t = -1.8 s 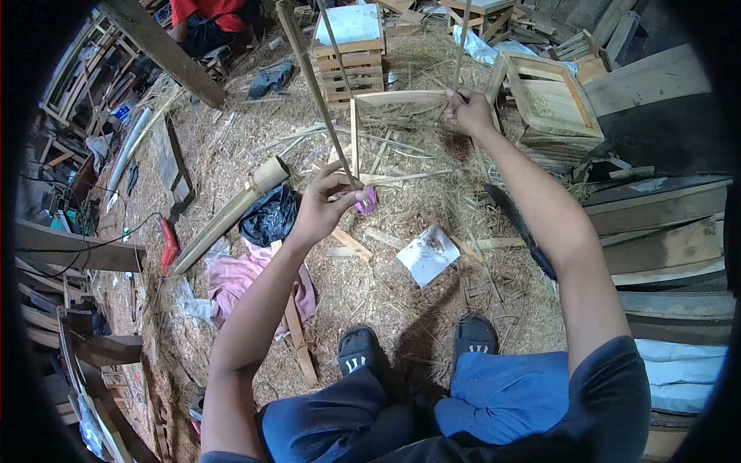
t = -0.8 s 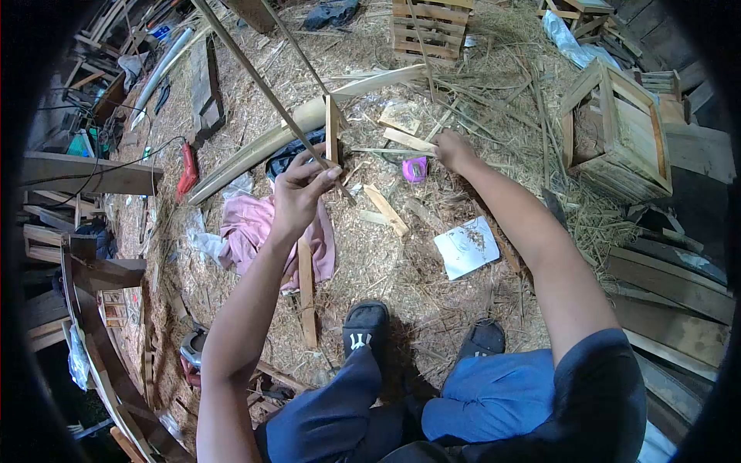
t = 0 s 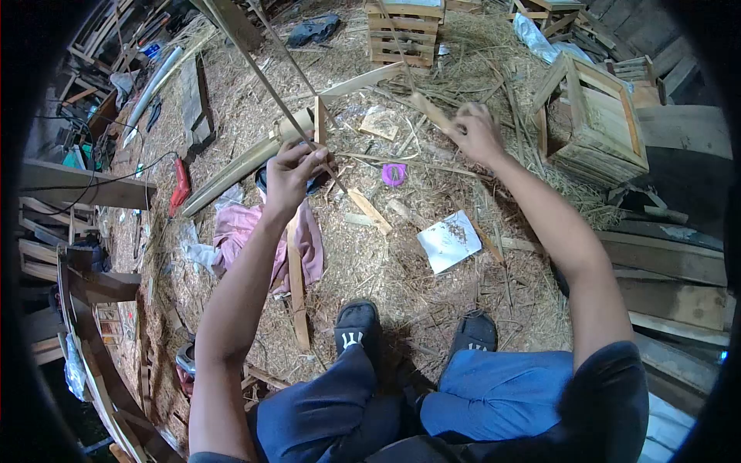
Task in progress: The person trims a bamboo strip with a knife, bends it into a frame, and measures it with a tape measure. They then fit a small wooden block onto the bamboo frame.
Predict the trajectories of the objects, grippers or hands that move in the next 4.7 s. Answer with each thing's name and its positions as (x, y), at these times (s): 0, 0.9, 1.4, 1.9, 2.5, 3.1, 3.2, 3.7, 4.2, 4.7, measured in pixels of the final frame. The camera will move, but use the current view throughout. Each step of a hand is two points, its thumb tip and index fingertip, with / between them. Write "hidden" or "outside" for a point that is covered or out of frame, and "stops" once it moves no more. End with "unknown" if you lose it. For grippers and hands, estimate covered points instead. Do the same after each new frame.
bamboo frame with wooden crosspieces: (320, 104) (331, 101) (336, 102) (352, 96) (350, 86) (352, 89) (350, 89) (340, 104) (341, 110) (347, 113)
small flat wooden block: (435, 116) (458, 166) (415, 273) (383, 357) (424, 373) (425, 350) (413, 339) (412, 378) outside outside
left hand: (321, 150)/(325, 147) (330, 139)/(334, 138) (329, 135)/(335, 133) (346, 136)/(351, 130) (346, 135)/(350, 129) (345, 136)/(349, 133) (345, 134)/(349, 131) (352, 134)/(357, 133) (356, 126)/(366, 125) (355, 126)/(373, 126)
right hand: (450, 124)/(453, 111) (459, 138)/(461, 128) (440, 129)/(438, 122) (409, 132)/(398, 122) (408, 131)/(408, 121) (404, 129)/(407, 120) (402, 126)/(405, 119) (410, 125)/(409, 119) (421, 122)/(413, 113) (417, 142)/(408, 111)

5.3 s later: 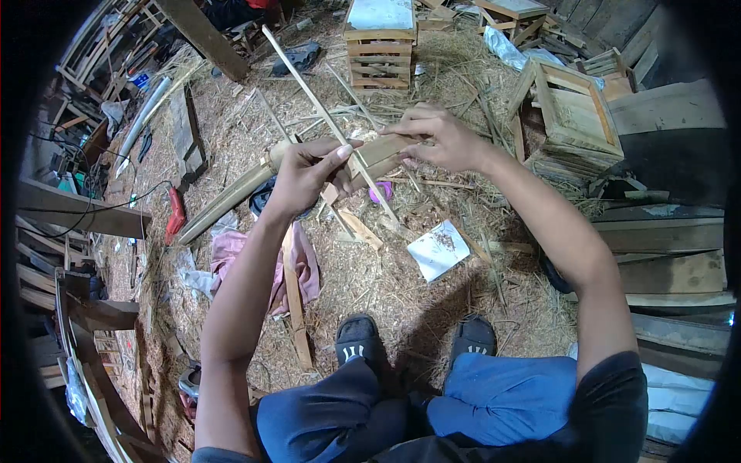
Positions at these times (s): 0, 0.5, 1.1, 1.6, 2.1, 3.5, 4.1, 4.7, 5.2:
bamboo frame with wooden crosspieces: (338, 145) (332, 188) (311, 228) (327, 230) (331, 235) (329, 237) (331, 233) (340, 220) (343, 219)
small flat wooden block: (383, 149) (383, 157) (378, 192) (386, 205) (385, 207) (379, 209) (380, 203) (386, 197) (385, 196)
left hand: (348, 147)/(360, 145) (347, 147)/(353, 152) (360, 185)/(353, 195) (367, 193)/(361, 203) (370, 187)/(365, 202) (359, 189)/(359, 206) (363, 187)/(367, 195) (370, 179)/(368, 191) (370, 177)/(364, 190)
right hand: (401, 155)/(387, 131) (392, 168)/(380, 143) (360, 192)/(357, 209) (383, 224)/(375, 211) (387, 224)/(386, 212) (390, 221)/(382, 206) (389, 219)/(382, 202) (390, 213)/(389, 191) (390, 211)/(384, 189)

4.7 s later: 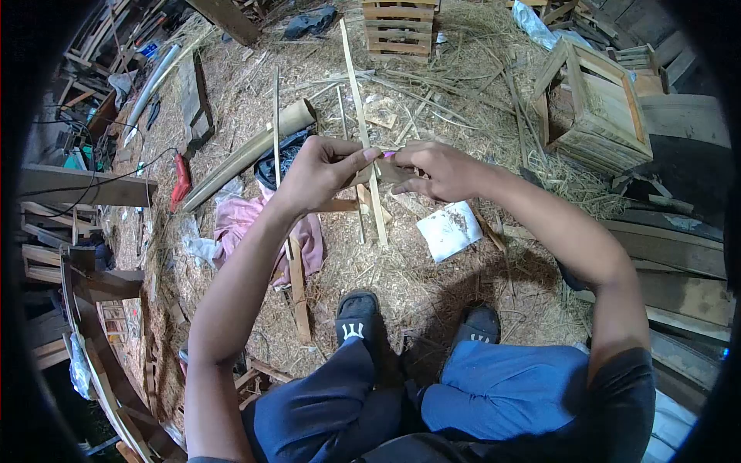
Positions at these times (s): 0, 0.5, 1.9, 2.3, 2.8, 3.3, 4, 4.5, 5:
bamboo frame with wooden crosspieces: (333, 203) (336, 202) (338, 182) (288, 114) (235, 123) (249, 167) (281, 169) stops
small flat wooden block: (396, 171) (395, 170) (397, 165) (438, 115) (478, 141) (462, 158) (448, 183) (443, 173) (425, 173)
thin bamboo strip: (416, 153) (416, 153) (416, 153) (416, 153) (416, 153) (416, 153) (416, 153) (416, 153) (430, 136)
left hand: (377, 152)/(375, 164) (377, 149)/(370, 163) (373, 148)/(369, 157) (325, 120)/(321, 136) (286, 111)/(280, 120) (304, 169)/(295, 173) (417, 188)/(429, 167) (432, 174)/(443, 163) (417, 176)/(420, 167)
right hand: (398, 190)/(399, 165) (398, 187)/(394, 162) (398, 185)/(391, 158) (425, 122)/(423, 96) (470, 113)/(467, 115) (476, 133)/(473, 138) (454, 163)/(449, 168) (467, 165)/(464, 175) (471, 161)/(466, 153)

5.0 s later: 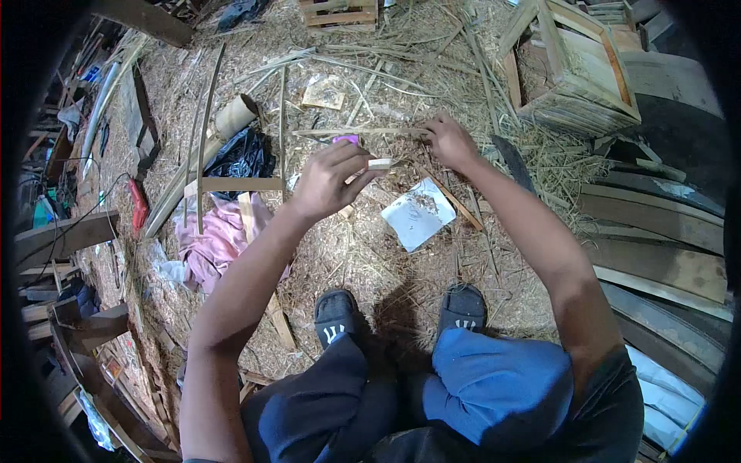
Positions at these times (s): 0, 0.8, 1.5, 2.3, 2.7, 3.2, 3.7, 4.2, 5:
small flat wooden block: (379, 164) (303, 162) (304, 156) (326, 166) (335, 182) (344, 190) (350, 189) (348, 188) (356, 182)
thin bamboo strip: (373, 131) (247, 171) (355, 462) (329, 221) (337, 221) (312, 249) (301, 264) (314, 248) (332, 230)
left hand: (370, 169)/(372, 158) (306, 135)/(310, 136) (294, 124)/(301, 121) (325, 150)/(328, 143) (335, 172)/(338, 163) (343, 174)/(347, 163) (351, 182)/(353, 173) (350, 182)/(356, 172) (322, 173)/(336, 156)
right hand: (434, 135)/(427, 126) (497, 161)/(482, 162) (498, 159)/(476, 162) (505, 161)/(503, 162) (501, 167)/(503, 161) (487, 164)/(489, 156) (480, 166)/(483, 156) (485, 165)/(486, 157) (492, 166)/(493, 160)

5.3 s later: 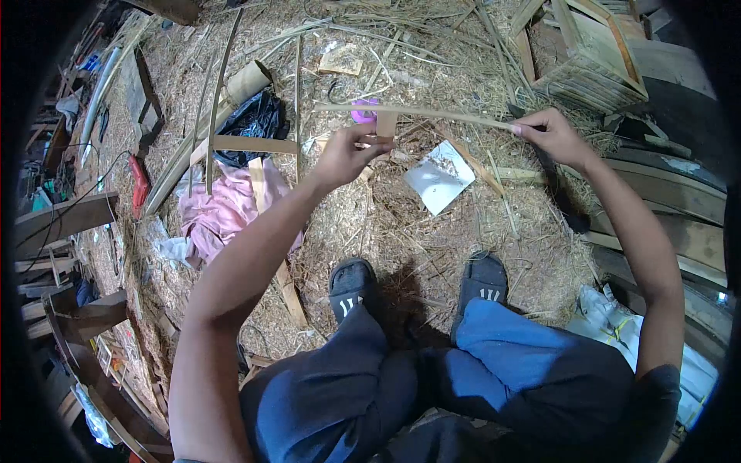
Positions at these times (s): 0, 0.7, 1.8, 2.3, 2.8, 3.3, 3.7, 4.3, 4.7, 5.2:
small flat wooden block: (386, 130) (329, 153) stops
thin bamboo strip: (419, 111) (438, 134) (354, 129) (326, 133) (325, 125) (327, 151) (357, 145) (376, 152) (386, 146) (388, 118)
pink and blue tape measure: (365, 110) (365, 110) (365, 110) (360, 102) (361, 102) (414, 91) (512, 113) (508, 152) (492, 147) (490, 107)
left hand: (390, 144)/(387, 135) (335, 119)/(331, 119) (313, 177)/(317, 184) (268, 208)/(272, 212) (258, 210)/(262, 218) (266, 212)/(270, 221) (286, 186)/(283, 200) (310, 170)/(302, 164) (362, 166)/(356, 157) (358, 133)/(358, 129)
right hand: (513, 125)/(513, 127) (457, 164)/(450, 171) (378, 125)/(372, 128) (352, 109)/(376, 99) (352, 110)/(373, 90) (406, 106)/(416, 77) (506, 107)/(491, 87) (492, 143)/(484, 139) (476, 142)/(473, 140) (468, 123)/(457, 101)

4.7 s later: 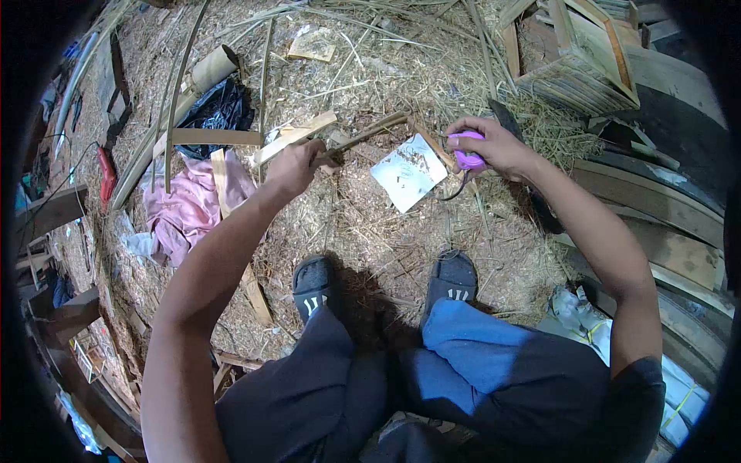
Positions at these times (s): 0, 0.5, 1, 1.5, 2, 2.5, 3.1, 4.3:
thin bamboo strip: (353, 139) (355, 111) (359, 129) (372, 125) (360, 129) (308, 122) (324, 133) (326, 137)
pink and blue tape measure: (468, 149) (465, 106) (458, 141) (424, 145) (413, 153) (498, 137) (506, 126) (517, 132)
left hand: (327, 160)/(321, 150) (321, 127)/(322, 121) (338, 135)/(352, 125) (382, 148)/(389, 136) (393, 152)/(383, 154) (329, 134)/(337, 121) (319, 136)/(322, 136) (349, 145)/(347, 131)
right hand: (451, 140)/(447, 137) (442, 121)/(432, 95) (443, 157)/(435, 126) (406, 157)/(399, 134) (395, 168)/(392, 135) (472, 133)/(477, 134) (479, 124)/(489, 120) (492, 134)/(504, 133)

